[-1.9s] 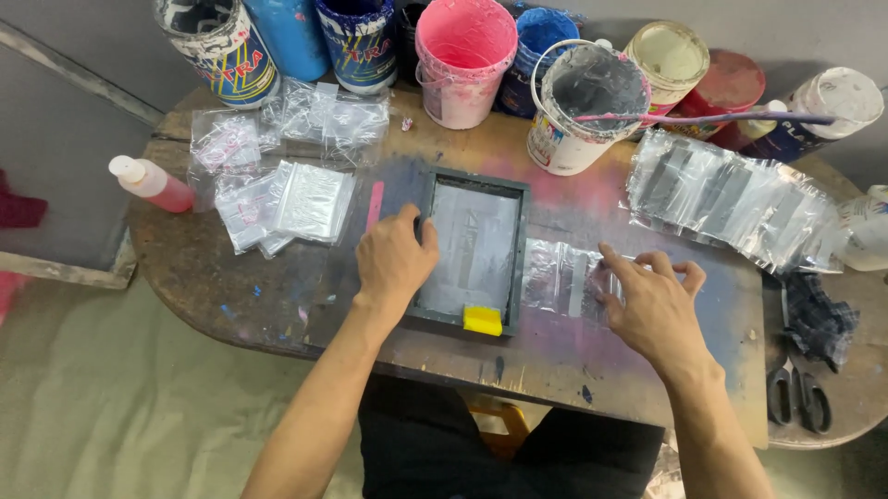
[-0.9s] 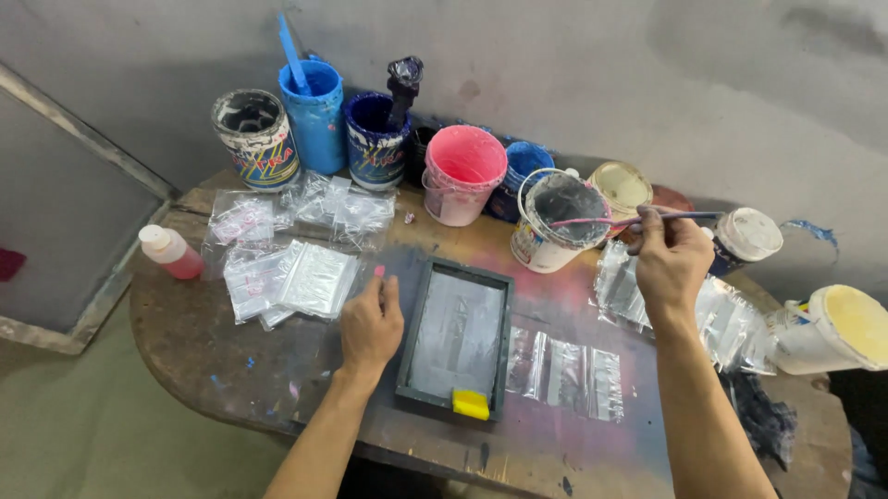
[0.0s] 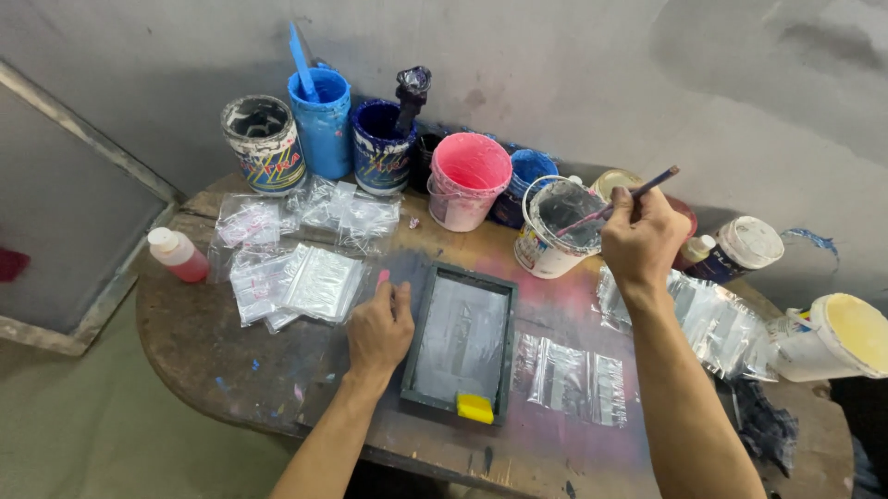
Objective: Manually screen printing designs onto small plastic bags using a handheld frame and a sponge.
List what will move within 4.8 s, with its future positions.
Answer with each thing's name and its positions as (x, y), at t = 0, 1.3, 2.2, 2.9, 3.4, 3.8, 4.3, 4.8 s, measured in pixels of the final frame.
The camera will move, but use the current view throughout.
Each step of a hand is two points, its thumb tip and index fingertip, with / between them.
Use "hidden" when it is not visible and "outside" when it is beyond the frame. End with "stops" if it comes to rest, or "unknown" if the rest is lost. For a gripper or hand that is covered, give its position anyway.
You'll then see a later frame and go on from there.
long purple and pink stirring stick: (617, 202) (702, 224) (660, 250) (590, 292) (592, 298) (589, 301) (586, 298) (587, 289)
left hand: (404, 286)/(401, 305) (407, 290)/(400, 304) (410, 292)/(397, 305) (421, 303)/(409, 299) stops
right hand: (624, 188)/(618, 202) (762, 210)/(749, 236) (724, 242)/(727, 261) (623, 266)/(610, 292) (613, 272)/(603, 297) (610, 276)/(608, 295) (607, 271)/(599, 292) (608, 265)/(601, 288)

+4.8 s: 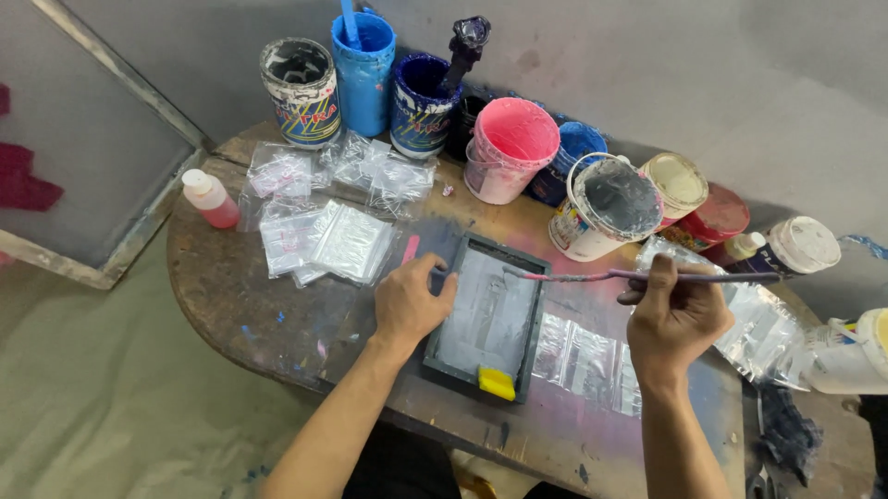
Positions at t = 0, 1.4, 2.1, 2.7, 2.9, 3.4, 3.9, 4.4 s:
yellow squeegee: (497, 383) (497, 383) (497, 383) (497, 383) (497, 383) (497, 383) (498, 363) (505, 263)
long purple and pink stirring stick: (642, 276) (622, 269) (722, 251) (746, 219) (724, 216) stops
left hand: (453, 276)/(445, 275) (459, 277)/(443, 273) (454, 276)/(444, 275) (453, 276)/(444, 274) (452, 276)/(443, 273) (452, 275)/(442, 272) (455, 277)/(455, 255) (458, 278)/(457, 260)
right hand: (667, 253)/(654, 276) (638, 242)/(626, 266) (856, 246)/(821, 261) (768, 189)/(758, 216) (732, 191)/(732, 245) (497, 397)/(515, 357) (507, 371)/(500, 357) (510, 269)/(511, 263)

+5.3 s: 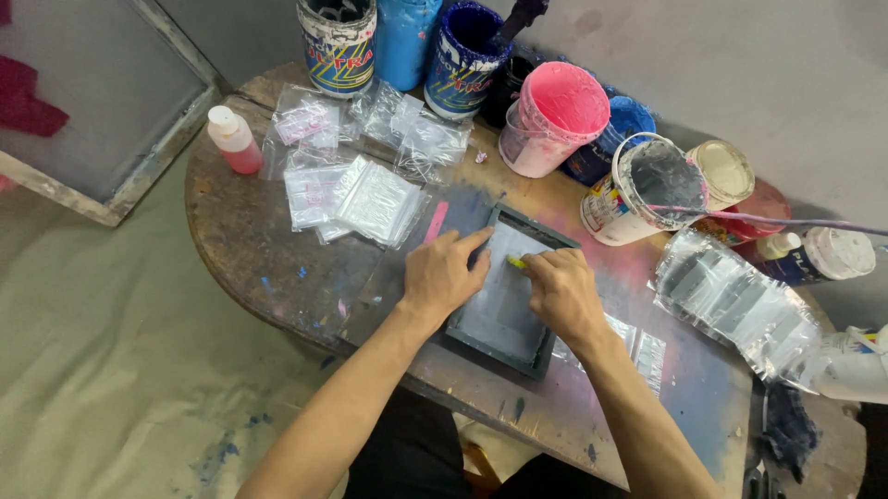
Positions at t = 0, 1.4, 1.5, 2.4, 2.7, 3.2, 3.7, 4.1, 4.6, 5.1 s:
yellow squeegee: (518, 262) (493, 331) (494, 331) (571, 305) (552, 310) (548, 308) (555, 269) (535, 249) (522, 265) (501, 324)
right hand: (526, 265)/(522, 265) (504, 336)/(497, 338) (506, 337)/(497, 339) (580, 303)/(575, 293) (559, 313)/(566, 304) (548, 312)/(560, 305) (563, 274)/(565, 266) (541, 250)/(540, 244) (533, 267)/(528, 268) (514, 326)/(506, 330)

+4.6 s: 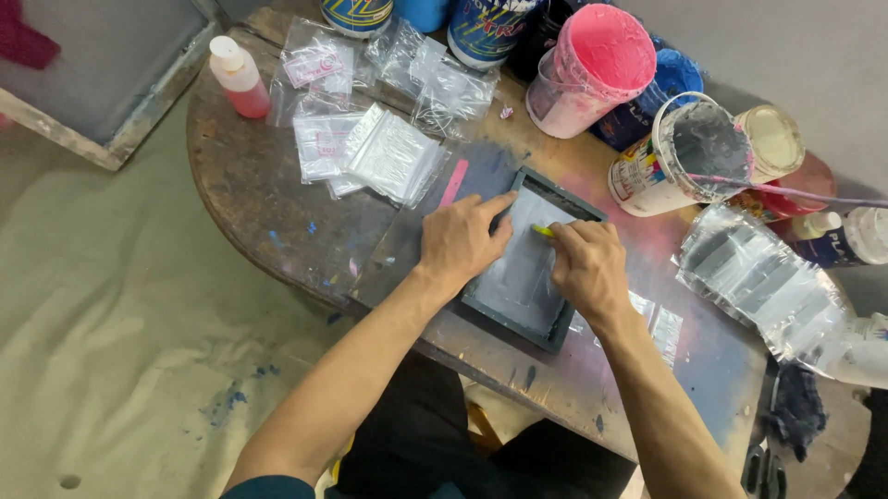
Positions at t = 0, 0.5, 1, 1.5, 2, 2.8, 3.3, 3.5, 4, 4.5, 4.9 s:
yellow squeegee: (542, 230) (514, 292) (551, 273) (562, 214) (554, 217) (511, 309) (574, 296) (569, 305) (558, 318) (569, 318) (596, 321)
right hand: (555, 233)/(549, 234) (532, 293)/(522, 297) (566, 268)/(568, 262) (574, 209)/(573, 200) (568, 220)/(566, 216) (530, 306)/(520, 307) (590, 291)/(594, 287) (581, 300)/(586, 295) (566, 314)/(580, 303) (575, 306)/(582, 301) (614, 304)/(612, 287)

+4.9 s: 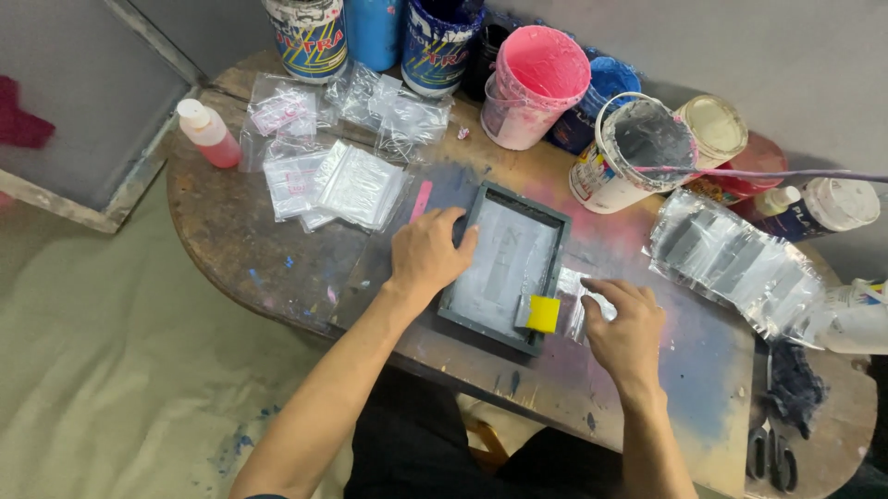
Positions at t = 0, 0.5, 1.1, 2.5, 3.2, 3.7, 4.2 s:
small dark screen printing frame: (504, 268) (506, 267) (510, 264) (512, 262) (482, 250) (426, 244) (423, 268)
left hand: (475, 228)/(462, 214) (479, 232)/(467, 216) (482, 229)/(472, 208) (481, 227)/(474, 208) (449, 216)/(440, 200) (390, 212)/(378, 197) (395, 233)/(383, 218)
right hand: (588, 298)/(583, 282) (576, 300)/(574, 281) (574, 298)/(573, 278) (577, 300)/(572, 279) (575, 298)/(571, 278) (587, 289)/(589, 277) (674, 308)/(664, 300)

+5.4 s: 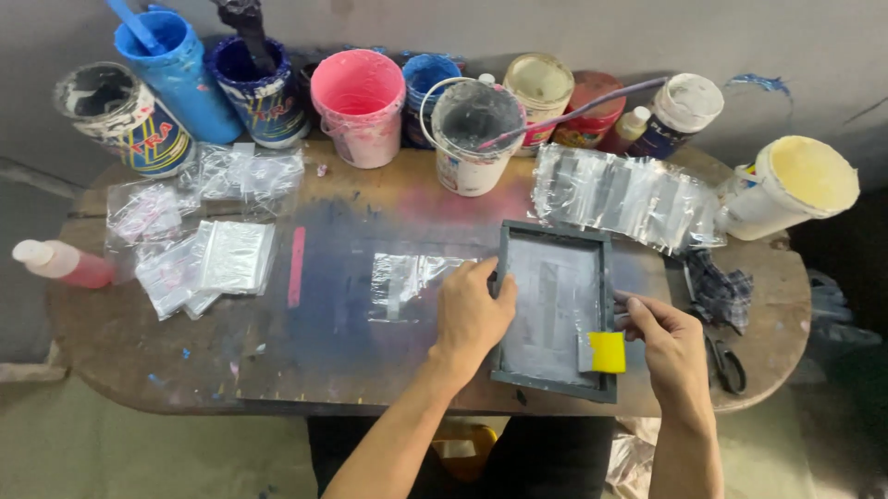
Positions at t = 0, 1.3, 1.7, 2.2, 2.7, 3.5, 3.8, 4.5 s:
small dark screen printing frame: (554, 309) (623, 324) (635, 325) stops
strip of clear plastic bags: (458, 290) (458, 290) (458, 290) (465, 287) (464, 275) (577, 222) (631, 210) (635, 187)
left hand: (510, 277)/(497, 261) (422, 259)/(421, 254) (372, 264)/(373, 253) (368, 265)/(371, 264) (364, 253)/(363, 254) (459, 196)/(456, 189) (525, 170)/(521, 176) (537, 148)/(541, 148)
right hand: (632, 303)/(616, 293) (627, 274)/(625, 261) (540, 260)/(540, 263) (551, 267)/(550, 263) (562, 265)/(568, 257) (694, 211)/(694, 190) (742, 205)/(749, 185) (740, 188)/(737, 181)

